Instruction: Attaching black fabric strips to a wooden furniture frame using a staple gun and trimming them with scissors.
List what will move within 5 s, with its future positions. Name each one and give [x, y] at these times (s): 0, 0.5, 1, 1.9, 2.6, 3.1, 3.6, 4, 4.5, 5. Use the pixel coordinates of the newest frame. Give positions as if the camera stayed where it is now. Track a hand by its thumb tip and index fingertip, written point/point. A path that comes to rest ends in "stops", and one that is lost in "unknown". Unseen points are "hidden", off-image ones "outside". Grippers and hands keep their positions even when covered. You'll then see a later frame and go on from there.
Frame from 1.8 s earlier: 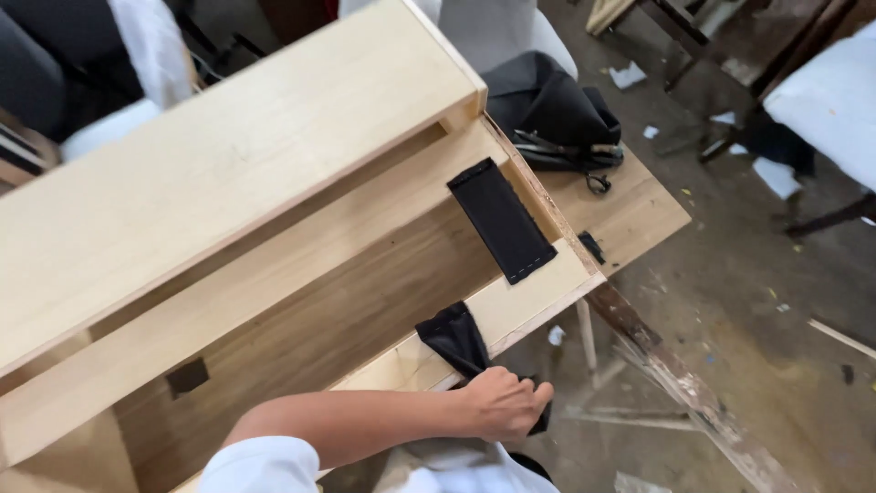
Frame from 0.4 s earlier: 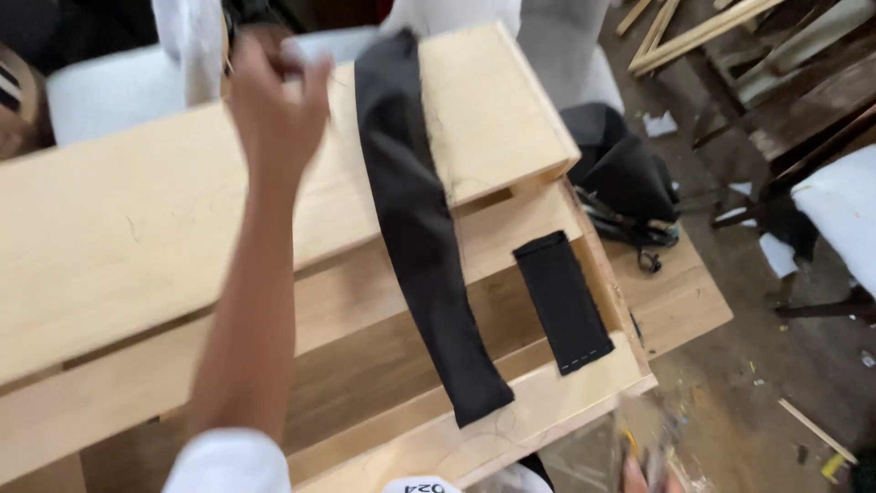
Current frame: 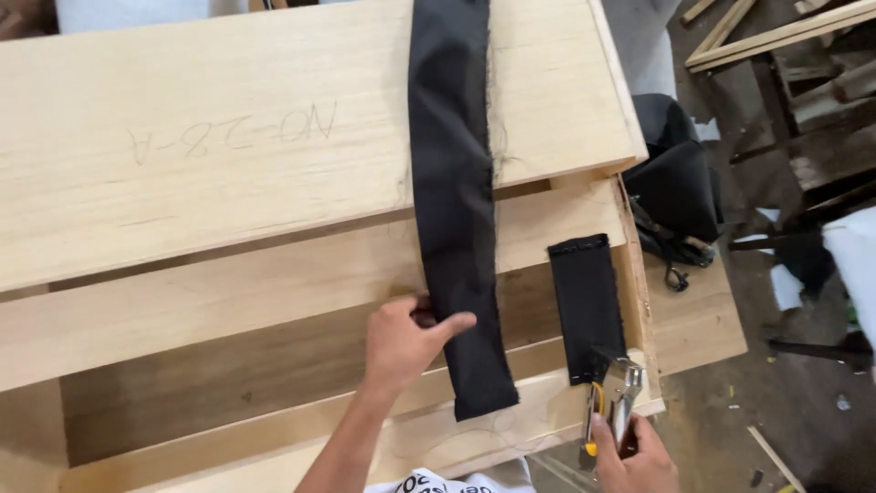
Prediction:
long black fabric strip: [456, 205] [468, 212] [462, 202] [478, 199] [476, 188] [480, 202] [480, 207] [481, 202] [483, 201] [486, 210]
chrome and yellow staple gun: [613, 404] [615, 417] [615, 415] [586, 410] [453, 334] [539, 442] [545, 446] [537, 444] [505, 336] [510, 345]
left hand: [475, 317]/[441, 321] [465, 268]/[415, 274] [459, 259]/[408, 261] [469, 249]/[422, 262] [460, 249]/[428, 255] [495, 284]/[447, 267] [489, 259]/[448, 267] [489, 254]/[448, 269] [486, 246]/[445, 264] [491, 247]/[453, 263]
right hand: [598, 419]/[609, 437] [604, 443]/[626, 437] [605, 427]/[627, 414] [597, 388]/[562, 405] [453, 294]/[454, 355] [521, 443]/[535, 477] [548, 464]/[579, 449] [561, 410]/[551, 420] [514, 295]/[505, 344] [492, 334]/[513, 345]

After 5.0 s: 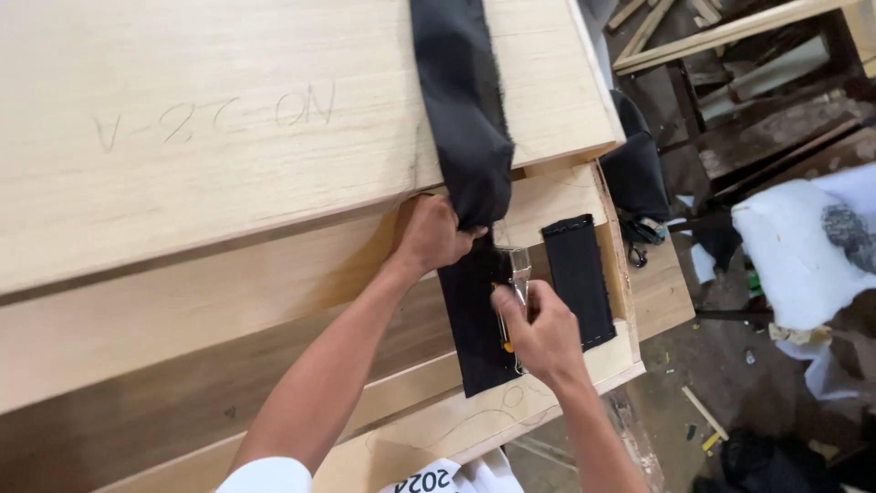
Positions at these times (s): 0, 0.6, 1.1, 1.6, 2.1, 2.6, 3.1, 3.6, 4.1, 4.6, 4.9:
long black fabric strip: [475, 178] [474, 166] [474, 159] [477, 162] [474, 163] [471, 164] [473, 164] [467, 162] [463, 157] [463, 169] [468, 194]
chrome and yellow staple gun: [512, 304] [512, 304] [499, 302] [500, 291] [499, 309] [484, 299] [492, 312] [491, 309] [476, 311] [474, 301] [565, 383]
left hand: [484, 214]/[449, 230] [481, 256]/[463, 217] [473, 225]/[438, 233] [473, 225]/[439, 233] [465, 242]/[446, 229] [461, 232]/[429, 231] [468, 233]/[436, 232] [453, 232]/[421, 239] [453, 229]/[415, 238] [452, 226]/[422, 233] [469, 252]/[446, 212]
right hand: [497, 294]/[512, 305] [519, 286]/[528, 324] [513, 275]/[503, 319] [498, 275]/[499, 322] [497, 290]/[499, 306] [487, 259]/[485, 312] [489, 354]/[508, 326] [487, 341]/[501, 316] [485, 288]/[490, 330] [481, 286]/[497, 326] [550, 396]/[561, 420]

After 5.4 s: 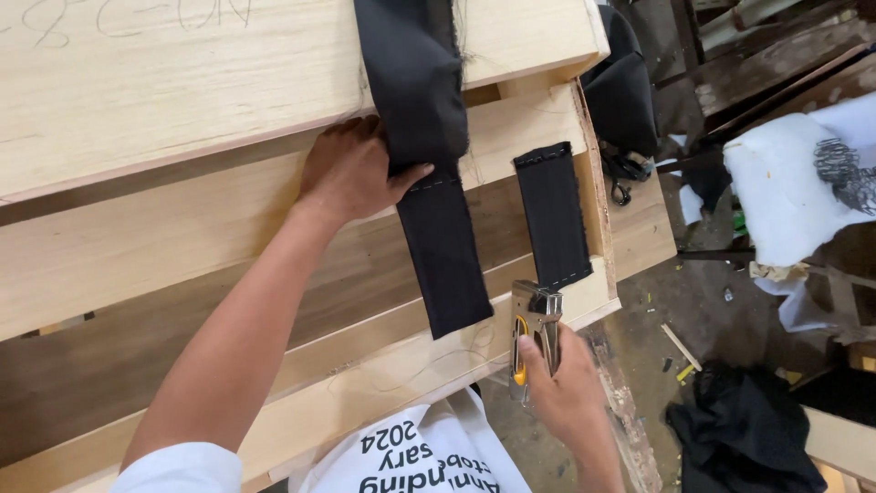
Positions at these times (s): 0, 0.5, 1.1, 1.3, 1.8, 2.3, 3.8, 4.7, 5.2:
long black fabric strip: [424, 123] [426, 135] [424, 134] [426, 131] [429, 131] [427, 129] [423, 130] [421, 124] [530, 162]
chrome and yellow staple gun: [534, 331] [504, 368] [504, 356] [509, 369] [490, 375] [491, 360] [478, 384] [455, 374] [544, 387]
left hand: [430, 164]/[388, 145] [430, 163]/[380, 166] [428, 163]/[385, 154] [427, 164]/[384, 155] [430, 163]/[385, 158] [428, 162]/[381, 163] [426, 164]/[390, 149] [427, 165]/[377, 150] [550, 259]/[560, 244]
right hand: [526, 337]/[536, 342] [521, 364]/[517, 403] [492, 366]/[512, 387] [509, 413]/[532, 378] [507, 381]/[502, 407] [482, 377]/[492, 382] [476, 432]/[498, 392] [469, 381]/[460, 409] [582, 368]/[541, 372]

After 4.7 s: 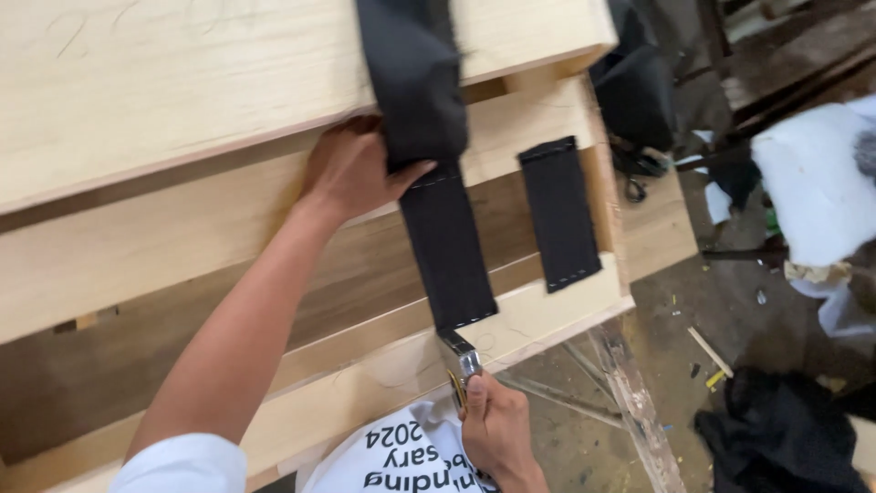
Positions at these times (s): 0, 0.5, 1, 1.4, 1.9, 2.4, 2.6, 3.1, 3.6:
long black fabric strip: [424, 123] [527, 155] [485, 327] [479, 309] [488, 304] [466, 309] [464, 311] [463, 307] [450, 302]
chrome and yellow staple gun: [461, 373] [558, 389] [673, 377] [544, 323] [540, 325] [429, 256] [429, 257] [423, 250] [437, 259]
left hand: [431, 164]/[382, 151] [549, 253]/[559, 238] [493, 423]/[516, 411] [495, 407]/[508, 404] [506, 406]/[498, 406] [490, 398]/[473, 405] [497, 389]/[480, 409] [506, 407]/[488, 405] [483, 377]/[489, 387]
right hand: [475, 380]/[467, 409] [597, 370]/[555, 373] [660, 369]/[651, 380] [533, 331]/[555, 353] [562, 309]/[527, 332] [441, 230]/[429, 282] [437, 231]/[432, 279] [405, 256]/[438, 282] [431, 285]/[460, 302]

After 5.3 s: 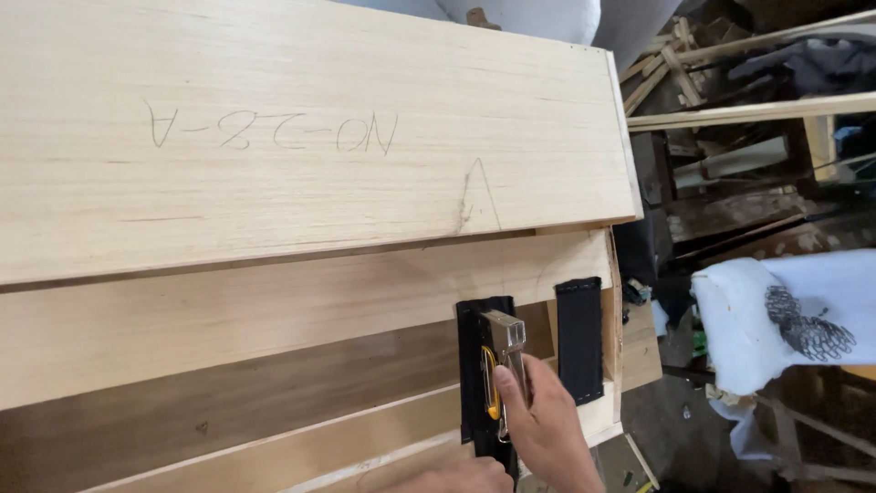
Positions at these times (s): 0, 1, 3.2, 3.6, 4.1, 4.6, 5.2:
long black fabric strip: [476, 404] [481, 402] hidden [519, 436] [526, 405] [524, 414] [561, 469]
chrome and yellow staple gun: [502, 367] [515, 355] [559, 426] [682, 468] [645, 368] stops
black-handled scissors: [634, 293] [634, 293] [634, 293] [634, 293] [634, 293] [631, 277] [693, 294]
right hand: [499, 366]/[510, 395] [497, 397]/[523, 379] [574, 382]/[557, 419] [666, 432]/[662, 472] [626, 326]/[630, 323] [620, 306]/[621, 294] [667, 325]/[664, 332]

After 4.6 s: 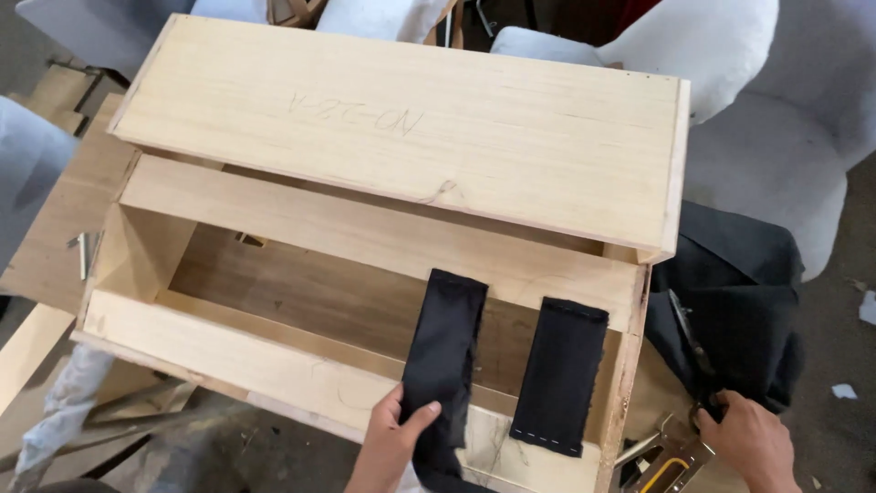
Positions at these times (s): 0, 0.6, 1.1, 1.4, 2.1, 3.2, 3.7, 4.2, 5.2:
long black fabric strip: [438, 390] [355, 362] [383, 322] [444, 179] [455, 118] [452, 124] [374, 131] [93, 412] [398, 391]
black-handled scissors: [702, 363] [793, 418] [564, 337] [524, 315] [512, 315] [470, 309] [488, 314] [619, 172] [553, 185]
left hand: [437, 404]/[437, 385] [362, 347]/[383, 323] [369, 208]/[390, 187] [426, 143]/[445, 132] [429, 107]/[457, 99] [450, 99]/[471, 100] [395, 127]/[373, 58] [134, 390]/[55, 297] [353, 482]/[372, 403]
right hand: [701, 411]/[719, 403] [775, 471]/[769, 482] [593, 394]/[622, 356] [557, 361]/[592, 335] [548, 357]/[589, 325] [511, 353]/[556, 319] [529, 353]/[555, 343] [632, 223]/[697, 186] [435, 353]/[429, 343]

